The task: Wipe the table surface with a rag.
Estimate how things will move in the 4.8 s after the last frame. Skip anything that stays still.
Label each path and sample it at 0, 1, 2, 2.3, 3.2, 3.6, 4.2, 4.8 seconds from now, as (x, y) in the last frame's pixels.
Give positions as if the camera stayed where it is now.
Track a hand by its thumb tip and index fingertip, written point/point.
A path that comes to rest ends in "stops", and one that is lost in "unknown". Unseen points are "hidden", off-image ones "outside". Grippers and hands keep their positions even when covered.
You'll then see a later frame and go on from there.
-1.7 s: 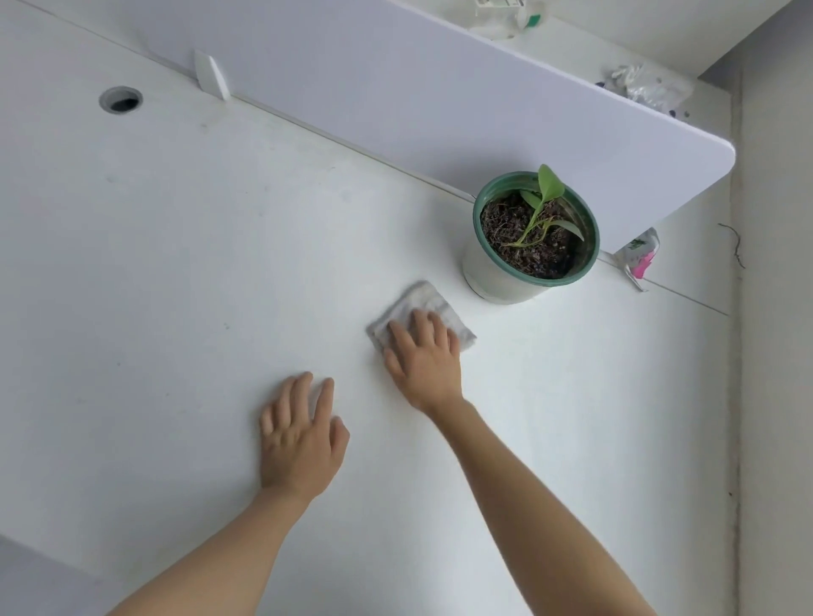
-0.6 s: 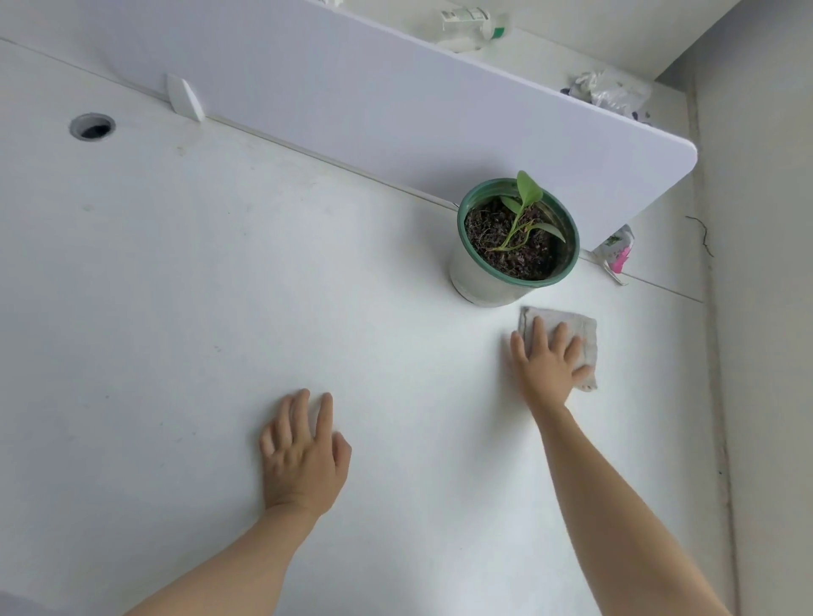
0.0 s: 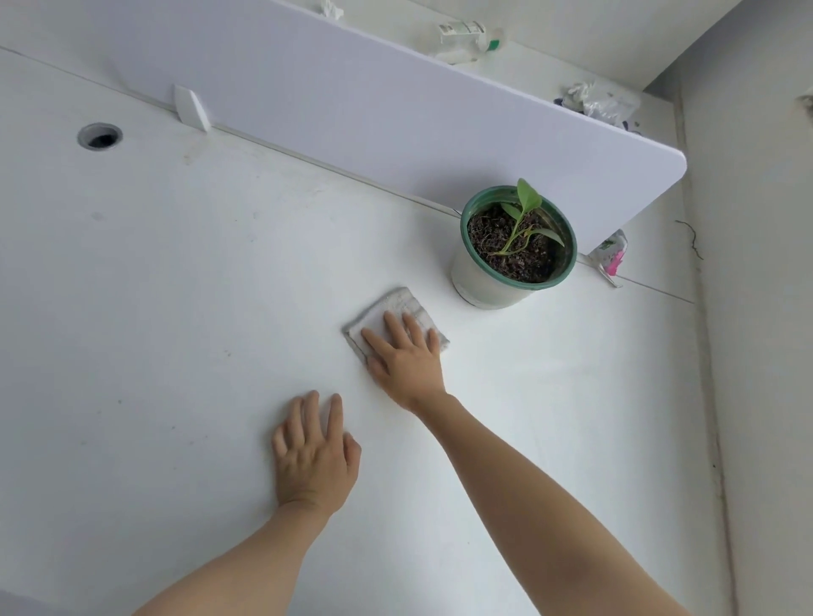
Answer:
grey folded rag: (395, 325) (475, 549) outside outside outside outside outside outside
left hand: (340, 433)/(329, 404) (288, 491)/(307, 486) outside outside outside outside outside outside
right hand: (368, 355)/(366, 333) (447, 598)/(444, 575) outside outside outside outside outside outside

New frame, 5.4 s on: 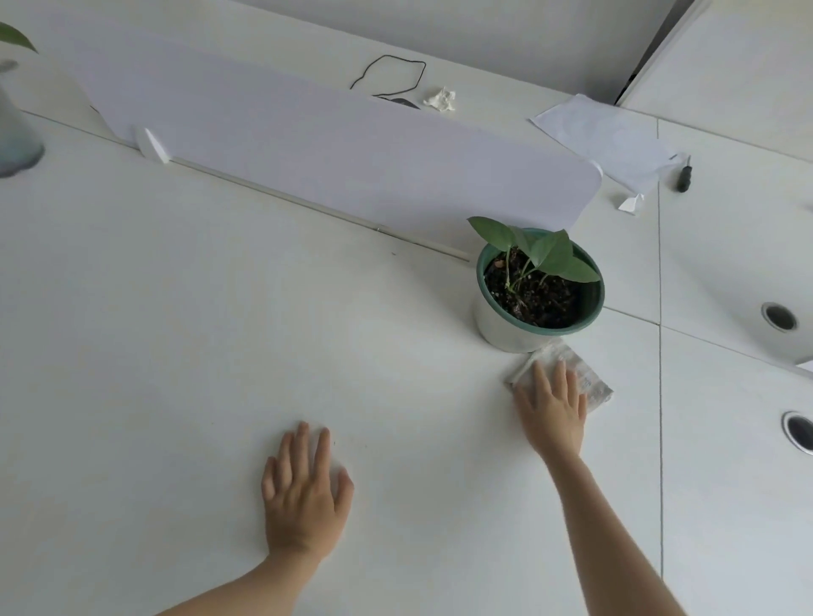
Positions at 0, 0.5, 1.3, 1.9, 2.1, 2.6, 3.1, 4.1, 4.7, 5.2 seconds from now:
grey folded rag: (560, 380) (440, 317) (637, 490) outside outside outside outside outside outside outside
left hand: (337, 471)/(319, 433) (338, 471)/(321, 432) (338, 474)/(325, 444) (346, 479)/(330, 442) (341, 469)/(337, 449) outside outside outside outside outside
right hand: (520, 385)/(535, 361) (413, 330)/(428, 301) (594, 473)/(606, 458) outside outside outside outside outside outside outside

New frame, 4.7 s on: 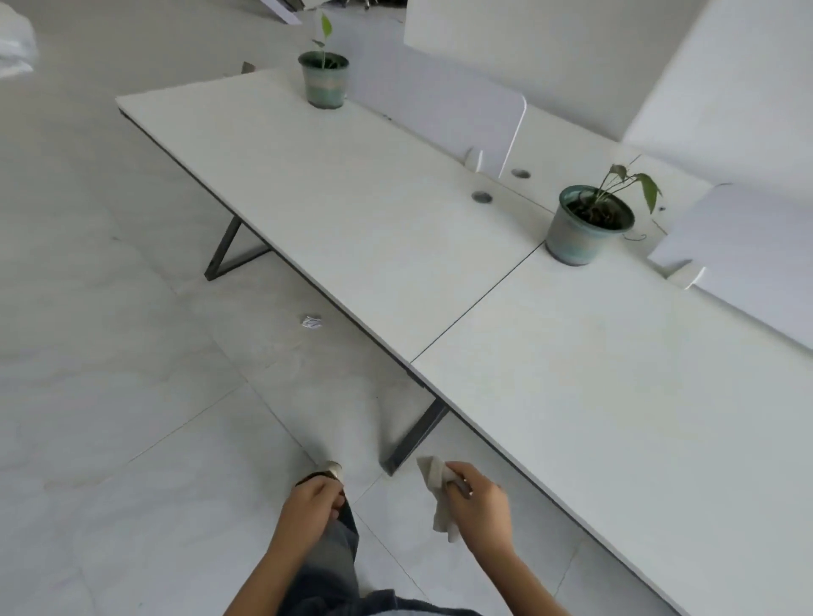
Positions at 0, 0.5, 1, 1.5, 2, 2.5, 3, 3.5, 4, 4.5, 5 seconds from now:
grey folded rag: (441, 493) (417, 338) (549, 309) (567, 277) (502, 231) (513, 228) (620, 279) (567, 274) (514, 244) (509, 312) (453, 383)
left hand: (336, 486)/(347, 498) (358, 279)/(357, 294) (429, 256)/(425, 264) (420, 272)/(413, 270) (421, 270)/(418, 256) (421, 269)/(418, 254) (421, 269)/(418, 255) (422, 270)/(418, 254) (422, 269)/(418, 258) (422, 268)/(418, 270) (365, 262)/(373, 283)
right hand: (453, 488)/(436, 481) (430, 348)/(424, 326) (560, 309)/(560, 301) (545, 279)/(567, 282) (474, 231)/(487, 230) (487, 233)/(505, 228) (587, 277)/(609, 281) (537, 276)/(553, 275) (497, 254)/(505, 254) (505, 332)/(509, 321) (438, 389)/(470, 380)

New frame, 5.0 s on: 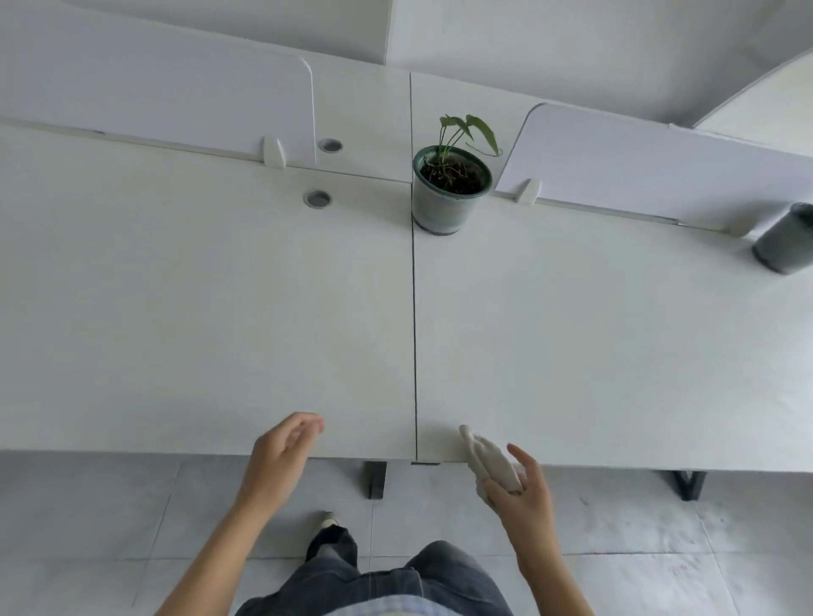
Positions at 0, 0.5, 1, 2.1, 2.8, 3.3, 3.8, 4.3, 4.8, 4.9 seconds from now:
grey folded rag: (490, 464) (442, 598) outside outside outside outside outside outside outside outside
left hand: (317, 426)/(330, 428) outside outside outside outside outside outside outside outside outside
right hand: (485, 483)/(501, 446) outside/(443, 573) outside outside outside outside outside outside outside outside/(1, 200)

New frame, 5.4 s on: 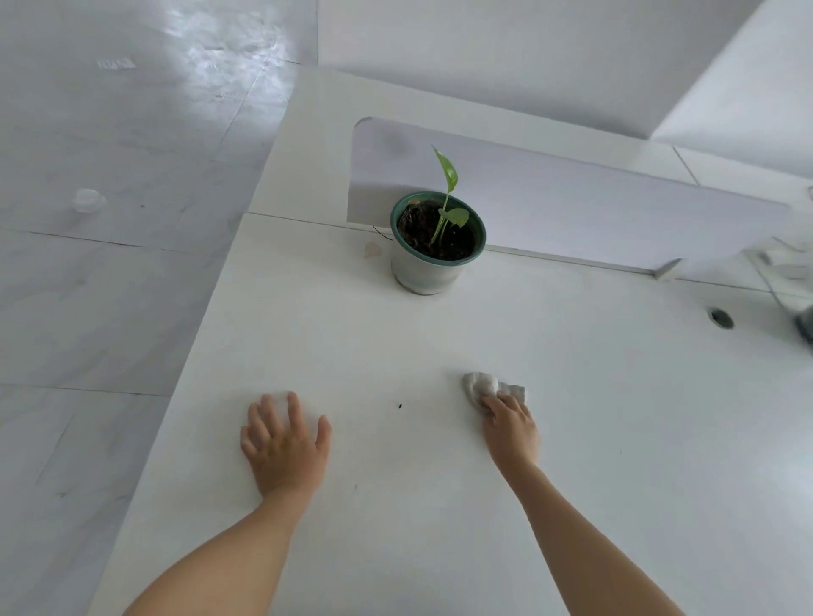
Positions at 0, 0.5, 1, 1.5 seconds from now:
grey folded rag: (492, 394) (512, 470) (587, 609) (353, 555)
left hand: (324, 426)/(298, 422) (322, 427)/(291, 412) (309, 438)/(289, 413) outside/(217, 589)
right hand: (496, 418)/(483, 397) (524, 507)/(513, 472) outside/(589, 607) (369, 587)/(367, 532)

